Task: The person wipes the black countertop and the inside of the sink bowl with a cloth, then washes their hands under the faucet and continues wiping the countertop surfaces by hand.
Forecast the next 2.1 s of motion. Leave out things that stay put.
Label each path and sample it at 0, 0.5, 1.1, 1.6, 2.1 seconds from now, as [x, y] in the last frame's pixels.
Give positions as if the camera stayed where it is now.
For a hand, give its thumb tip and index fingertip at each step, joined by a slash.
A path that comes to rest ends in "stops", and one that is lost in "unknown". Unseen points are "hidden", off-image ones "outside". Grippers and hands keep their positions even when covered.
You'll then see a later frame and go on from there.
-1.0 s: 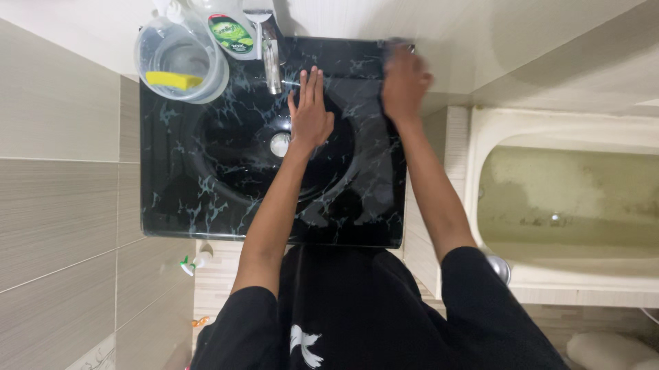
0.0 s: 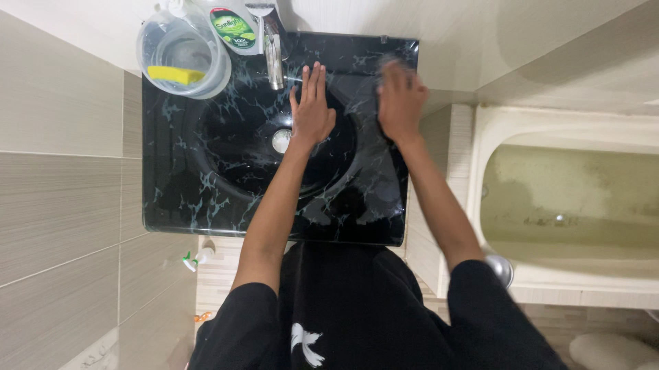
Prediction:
gray cleaning cloth: [392, 68] [400, 49] [355, 127] [391, 104] [332, 28]
left hand: [327, 113]/[317, 68] [328, 113]/[318, 67] [331, 111]/[322, 66] [332, 111]/[324, 72] [299, 61]/[279, 48]
right hand: [382, 89]/[385, 65] [389, 68]/[395, 45] [355, 145]/[349, 124] [383, 125]/[388, 101] [337, 37]/[337, 18]

